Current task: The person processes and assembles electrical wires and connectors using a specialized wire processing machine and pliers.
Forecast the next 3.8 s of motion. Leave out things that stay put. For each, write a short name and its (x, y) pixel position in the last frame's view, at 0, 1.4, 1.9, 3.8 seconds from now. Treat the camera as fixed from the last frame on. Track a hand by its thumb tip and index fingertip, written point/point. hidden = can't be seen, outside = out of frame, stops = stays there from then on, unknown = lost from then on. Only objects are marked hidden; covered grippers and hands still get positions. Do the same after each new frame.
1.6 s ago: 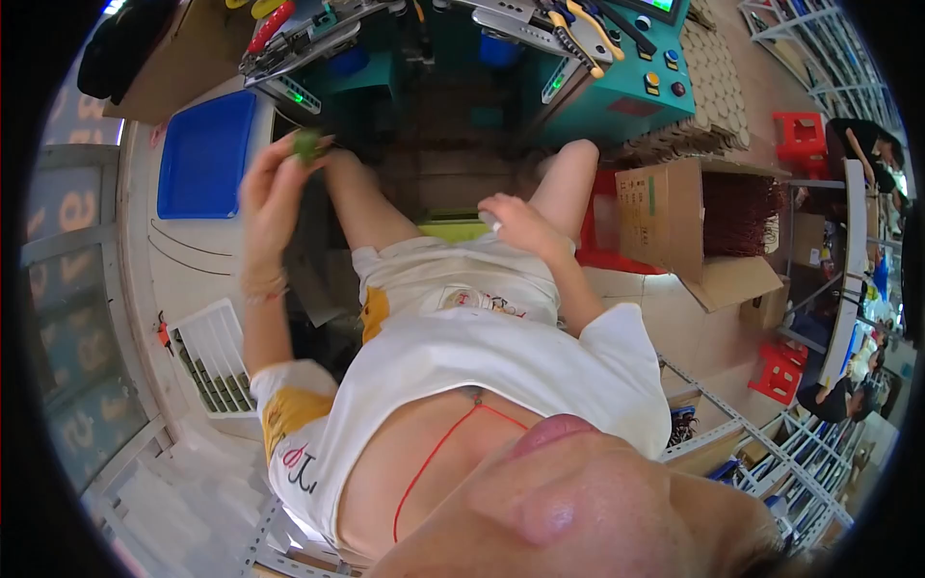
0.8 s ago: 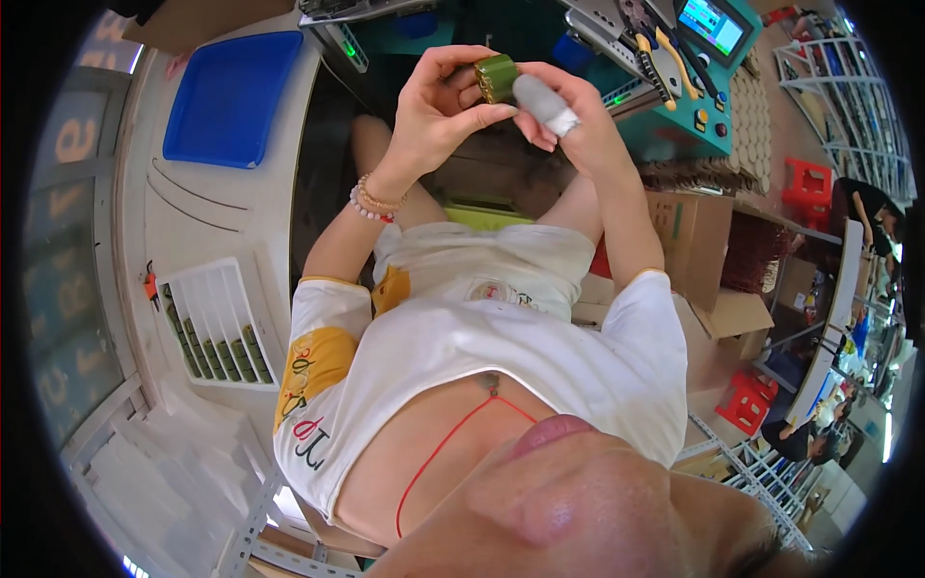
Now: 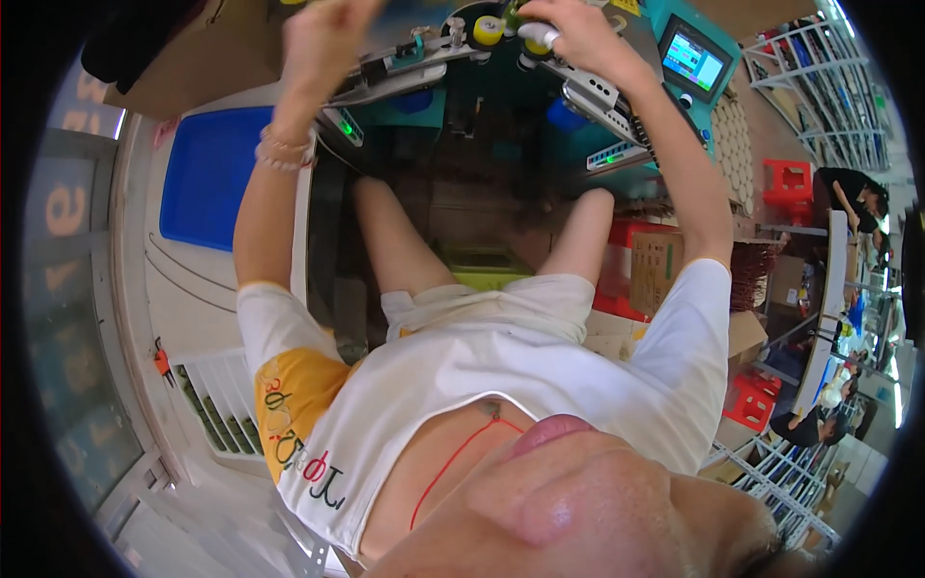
green toroidal core: (512, 17) (407, 9) (407, 9) hidden
left hand: outside/(356, 12) (403, 279)/(415, 265) (390, 259)/(398, 253) outside
right hand: (543, 26)/(522, 9) (740, 272)/(737, 271) (740, 269)/(741, 267) unknown

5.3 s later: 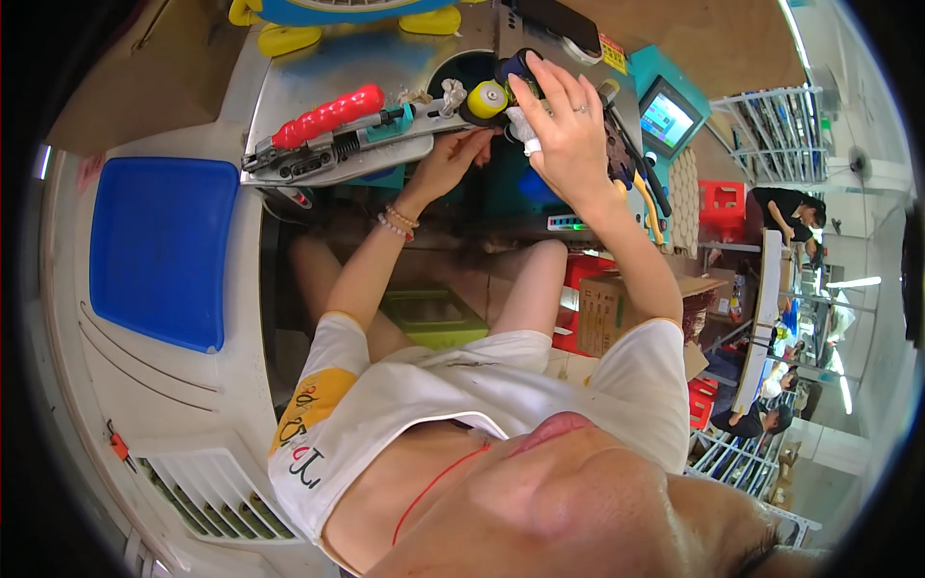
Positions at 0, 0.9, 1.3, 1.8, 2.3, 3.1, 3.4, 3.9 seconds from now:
green toroidal core: hidden hidden (507, 83) (514, 85) (516, 91) (534, 89) (536, 94) (540, 105)
long red copper wire: hidden (537, 65) (561, 29) (588, 49) (599, 60) (490, 185) (457, 225) (484, 217)
left hand: (487, 135)/(499, 136) (460, 163)/(455, 139) (506, 103)/(486, 77) (506, 104)/(492, 70) (501, 110)/(489, 80) (521, 101)/(503, 80) (504, 98)/(484, 80) (467, 129)/(472, 113)
right hand: (543, 129)/(517, 81) (509, 122)/(496, 104) (534, 51)/(516, 47) (583, 53)/(562, 37) (653, 18)/(625, 37) (463, 151)/(469, 152) (535, 102)/(528, 92) (570, 92)/(548, 49)

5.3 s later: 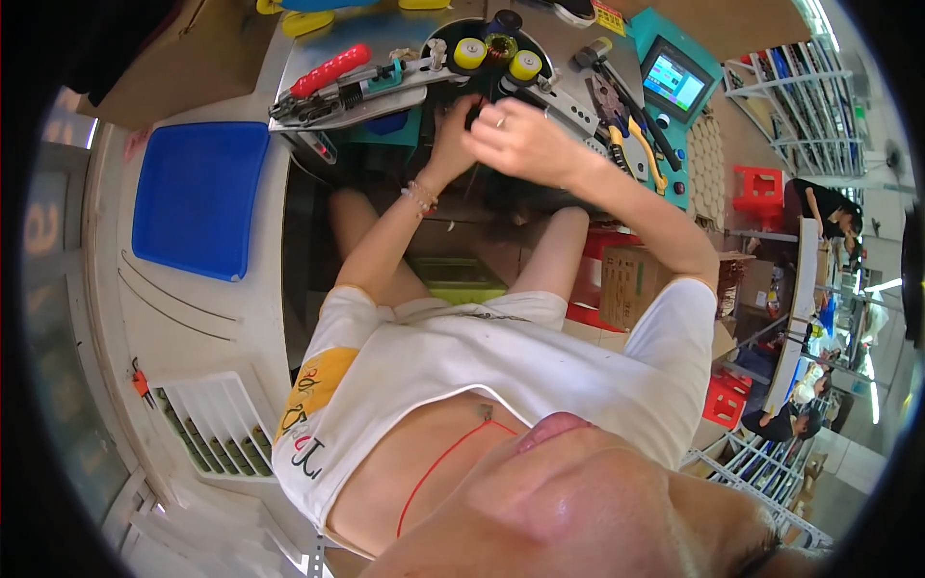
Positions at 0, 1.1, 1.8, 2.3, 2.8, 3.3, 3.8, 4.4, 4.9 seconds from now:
long red copper wire: (471, 181) (497, 145) (509, 136) (473, 132) (459, 142) (492, 135) (505, 84) (518, 34) (490, 52)
red-handled clamp lever: (330, 71) (330, 71) (279, 84) (245, 96) (342, 67) (333, 72) stops
left hand: (489, 129)/(484, 105) (470, 98)/(503, 99) (400, 27)/(368, 50) (210, 38)/(216, 94) (350, 46)/(356, 52) (472, 131)/(496, 129) (487, 121)/(469, 83) (505, 124)/(509, 111) (482, 118)/(473, 79)
right hand: (495, 146)/(469, 137) (610, 131)/(593, 103) (503, 63)/(497, 42) (529, 69)/(512, 49) (527, 50)/(509, 27) (540, 35)/(520, 9) (533, 78)/(504, 55) (527, 14)/(510, 3) (531, 74)/(513, 60)

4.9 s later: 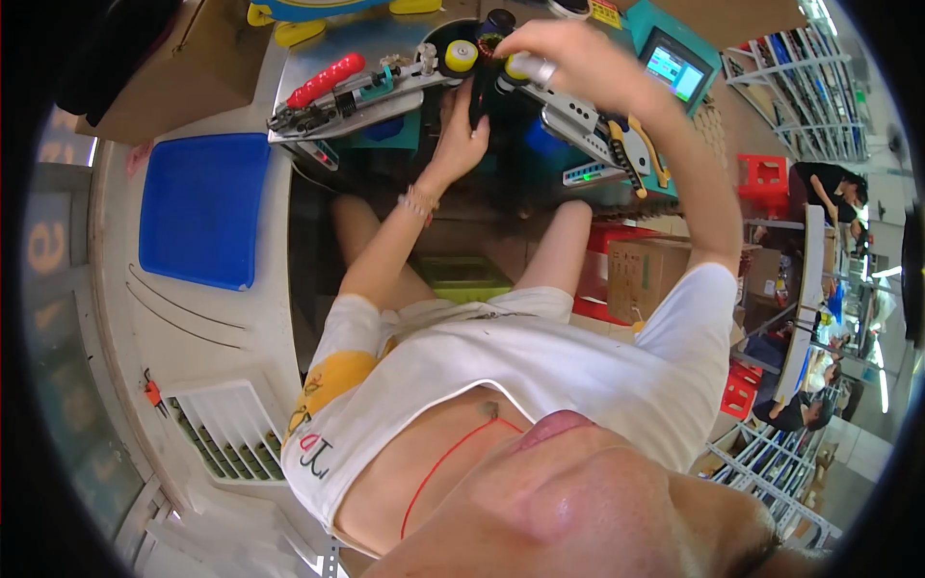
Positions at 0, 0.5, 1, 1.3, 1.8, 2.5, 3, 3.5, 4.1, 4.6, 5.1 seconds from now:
long red copper wire: (487, 51) (503, 87) (488, 96) (491, 90) (498, 91) (502, 59) (502, 59) (502, 59) hidden hidden hidden
thin dark copper wire: (178, 327) (178, 327) (178, 327) (178, 327) (178, 327) (178, 327) (178, 327) (194, 309) (208, 296) (294, 268) (539, 210)
left hand: (483, 117)/(472, 78) (513, 123)/(507, 104) (483, 140)/(489, 110) (485, 105)/(482, 67) (488, 136)/(486, 105) (450, 226)/(460, 218) (417, 247)/(426, 241) (416, 257)/(427, 248) (167, 291)/(161, 301) (290, 239)/(296, 217) (500, 251)/(510, 235)
right hand: (529, 71)/(510, 58) (525, 40)/(504, 22) (514, 25)/(499, 9) (527, 123)/(523, 103) (514, 62)/(494, 65) (498, 15)/(498, 10) (483, 99)/(467, 88) (485, 72)/(469, 68) (505, 184)/(497, 195) (504, 238)/(494, 234) (750, 534)/(770, 524)

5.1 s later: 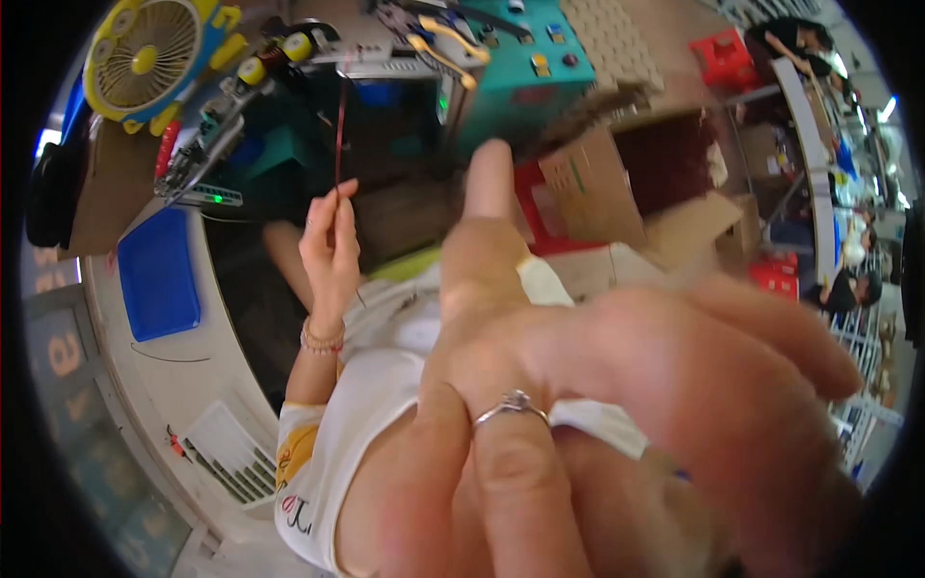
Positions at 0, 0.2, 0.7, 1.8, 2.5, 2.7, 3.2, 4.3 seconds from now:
thin dark copper wire: (340, 144) (343, 133) (322, 151) (236, 124) (230, 113) (318, 114) (389, 132) (306, 139)
yellow-handled pliers: (439, 43) (439, 43) (439, 43) (463, 35) (455, 27) (404, 102) (425, 160) (387, 200)
left hand: (348, 202)/(355, 184) (355, 199)/(364, 182) (345, 205)/(353, 188) (282, 121)/(289, 89) (278, 99)/(303, 90) (368, 105)/(370, 100) (407, 141)/(394, 148) (320, 135)/(332, 158)
right hand: (791, 508)/(818, 498) (699, 577)/outside (748, 552)/(784, 538) (457, 68)/(454, 14) (477, 29)/(460, 4) (431, 118)/(408, 99) (399, 204)/(389, 154) (382, 225)/(353, 241)

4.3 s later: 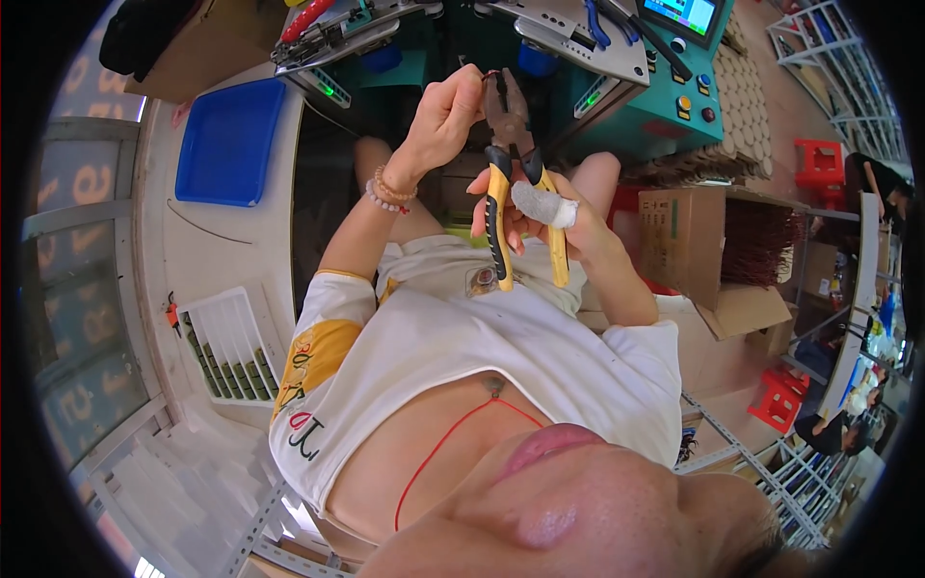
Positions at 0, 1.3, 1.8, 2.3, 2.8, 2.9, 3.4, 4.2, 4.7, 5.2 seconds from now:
thin dark copper wire: (487, 77) (482, 82) (492, 84) (479, 90) (486, 95) (486, 95) (524, 91) (547, 90) (526, 115) (529, 82)
yellow-handled pliers: (517, 166) (508, 175) (512, 176) (509, 185) (508, 184) (511, 184) (549, 156) (576, 154) (547, 186) (555, 162)
left hand: (477, 79)/(474, 106) (475, 81)/(476, 111) (485, 81)/(481, 118) (464, 68)/(479, 110) (472, 82)/(477, 112) (474, 86)/(473, 114) (508, 102)/(483, 111) (513, 103)/(526, 90) (516, 119)/(524, 106) (515, 79)/(523, 84)
right hand: (523, 187)/(478, 191) (519, 205)/(482, 211) (528, 211)/(484, 209) (527, 218)/(471, 198) (521, 212)/(469, 199) (520, 211)/(473, 202) (544, 190)/(542, 161) (566, 178)/(569, 139) (569, 216)/(506, 192) (591, 186)/(516, 173)

